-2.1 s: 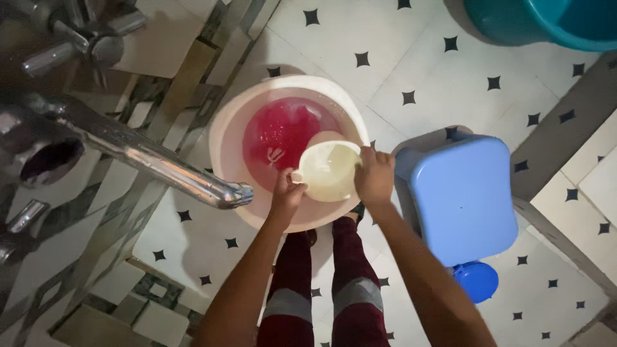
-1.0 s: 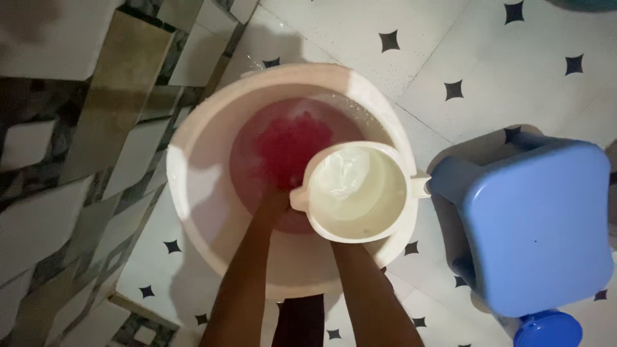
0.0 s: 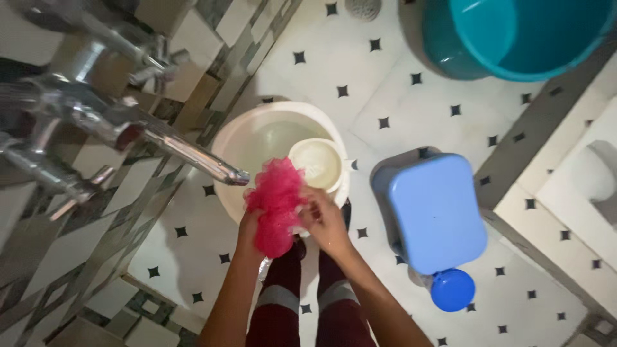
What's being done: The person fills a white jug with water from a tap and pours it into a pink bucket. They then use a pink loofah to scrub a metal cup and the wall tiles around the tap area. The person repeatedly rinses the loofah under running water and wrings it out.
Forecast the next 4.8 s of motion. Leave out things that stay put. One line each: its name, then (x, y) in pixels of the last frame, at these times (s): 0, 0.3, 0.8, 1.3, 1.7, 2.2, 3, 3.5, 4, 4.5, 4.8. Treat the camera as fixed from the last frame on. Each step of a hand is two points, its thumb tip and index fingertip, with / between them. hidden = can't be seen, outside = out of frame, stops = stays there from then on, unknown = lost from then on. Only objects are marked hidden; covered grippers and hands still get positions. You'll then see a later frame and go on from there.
pink mesh loofah: (277, 206) (300, 211) (329, 250) (263, 206) (126, 183) outside hidden hidden hidden hidden hidden
left hand: (266, 207)/(270, 194) (277, 195)/(297, 188) (316, 252)/(319, 208) (345, 342)/(332, 307) (46, 136)/(138, 121) unknown
right hand: (294, 213)/(297, 190) (310, 199)/(326, 159) (339, 262)/(318, 222) unknown

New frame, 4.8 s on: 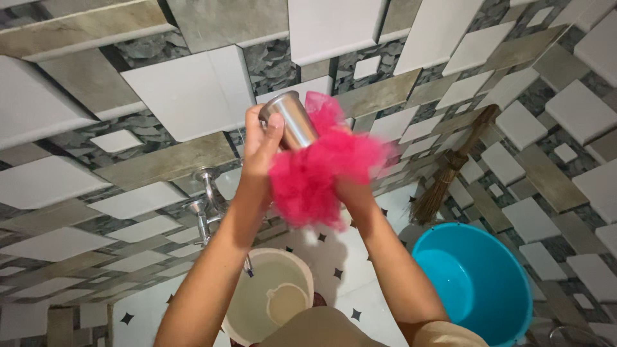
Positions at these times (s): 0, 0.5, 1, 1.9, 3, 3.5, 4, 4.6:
pink mesh loofah: (326, 166) (324, 159) (318, 163) (283, 157) (298, 165) (310, 182) (307, 177) (297, 177)
stainless steel cup: (290, 121) (286, 118) (288, 139) hidden hidden hidden (259, 153) (251, 141)
left hand: (273, 118)/(277, 109) (278, 113)/(264, 104) (286, 140)/(278, 112) (284, 152)/(249, 91) (275, 144)/(279, 116) (288, 144)/(277, 136) (273, 149)/(266, 136) (258, 142)/(245, 131)
right hand: (313, 160)/(321, 135) (319, 157)/(324, 141) (295, 170)/(316, 110) (287, 164)/(286, 126) (283, 159)/(288, 124) (287, 149)/(291, 140) (298, 126)/(299, 109) (282, 155)/(280, 143)

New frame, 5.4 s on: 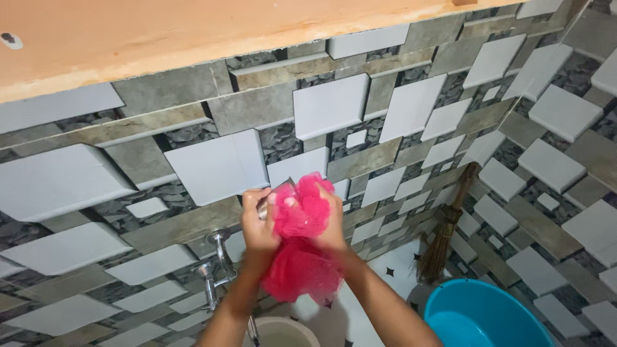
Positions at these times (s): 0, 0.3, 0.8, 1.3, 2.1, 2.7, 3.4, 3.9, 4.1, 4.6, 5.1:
pink mesh loofah: (302, 234) (300, 232) (322, 214) (310, 223) (293, 204) (324, 209) (312, 191) (277, 225) (280, 221) (290, 237) (295, 249)
stainless steel cup: (275, 198) (280, 184) (287, 180) (281, 159) (258, 176) (289, 199) (244, 168) (243, 169) (243, 170) (250, 184) (265, 186)
left hand: (271, 197)/(268, 195) (269, 185)/(271, 189) (296, 188)/(280, 164) (274, 171)/(250, 152) (289, 194)/(260, 147) (288, 210)/(280, 177) (213, 162)/(246, 152) (229, 176)/(228, 163) (237, 178)/(229, 164) (270, 195)/(238, 172) (281, 202)/(250, 173)
right hand: (289, 201)/(299, 198) (285, 210)/(302, 168) (313, 171)/(308, 163) (294, 211)/(285, 200) (287, 208)/(279, 163) (305, 174)/(307, 155) (321, 182)/(318, 167) (273, 219)/(269, 183) (270, 219)/(278, 178) (275, 218)/(287, 169) (280, 214)/(298, 161)

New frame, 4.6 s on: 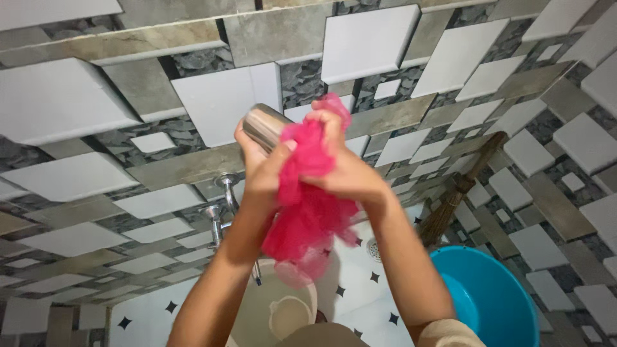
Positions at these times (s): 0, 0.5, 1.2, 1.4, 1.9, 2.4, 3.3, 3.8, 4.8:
pink mesh loofah: (308, 191) (312, 204) (311, 166) (311, 163) (312, 191) (309, 209) (306, 206) (317, 206) (317, 220)
stainless steel cup: (268, 128) (285, 132) (264, 119) (278, 116) (283, 125) (286, 132) (285, 126) (295, 126) (294, 140)
left hand: (290, 143)/(255, 114) (302, 153)/(269, 116) (279, 131)/(265, 118) (289, 133)/(276, 112) (290, 130)/(264, 102) (293, 141)/(266, 109) (298, 143)/(266, 104) (310, 140)/(272, 102) (314, 157)/(273, 117)
right hand: (294, 168)/(313, 115) (299, 165)/(326, 106) (296, 225)/(314, 166) (314, 204)/(306, 156) (311, 183)/(300, 151) (305, 186)/(299, 177) (300, 177)/(286, 164) (314, 173)/(298, 152) (316, 174)/(302, 154)

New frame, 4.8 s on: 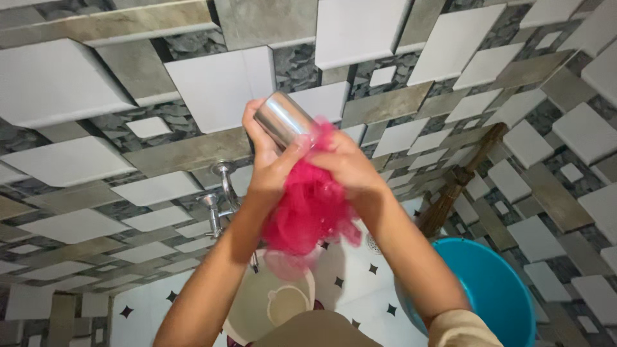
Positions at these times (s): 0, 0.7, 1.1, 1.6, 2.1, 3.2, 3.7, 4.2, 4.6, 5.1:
pink mesh loofah: (308, 200) (295, 183) (321, 204) (410, 202) (397, 204) (377, 219) (377, 255) (506, 254) outside outside
stainless steel cup: (285, 120) (252, 124) (286, 133) (309, 165) (287, 176) (298, 168) (304, 203) outside outside outside
left hand: (306, 137)/(265, 98) (255, 127)/(235, 115) (278, 132)/(267, 117) (308, 175)/(295, 153) (285, 181)/(269, 156) (315, 168)/(303, 132) (349, 191)/(339, 137) (555, 205)/(550, 126) outside outside
right hand: (308, 155)/(295, 135) (300, 179)/(311, 140) (313, 212)/(314, 198) (405, 209)/(410, 189) (390, 210)/(393, 190) (374, 220)/(380, 200) (392, 272)/(408, 236) (524, 275)/(527, 217) outside outside

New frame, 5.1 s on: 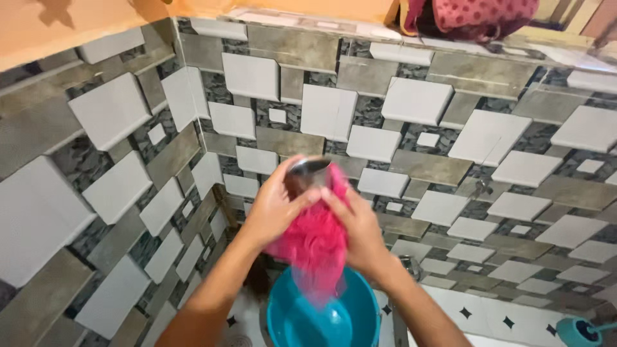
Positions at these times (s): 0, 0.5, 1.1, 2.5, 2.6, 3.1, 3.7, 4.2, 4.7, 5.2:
pink mesh loofah: (315, 236) (305, 88) (322, 44) (297, 96) (280, 109) (185, 227) outside outside outside outside
stainless steel cup: (308, 178) (307, 24) outside outside outside hidden hidden hidden hidden hidden
left hand: (317, 190)/(305, 151) (318, 44)/(305, 18) outside (287, 106)/(277, 63) (264, 119)/(256, 76) (174, 235)/(154, 215) outside outside outside outside
right hand: (316, 232)/(323, 186) (316, 92)/(322, 42) (330, 44)/outside (293, 94)/(295, 42) (282, 107)/(277, 49) (201, 233)/(149, 168) outside outside outside outside

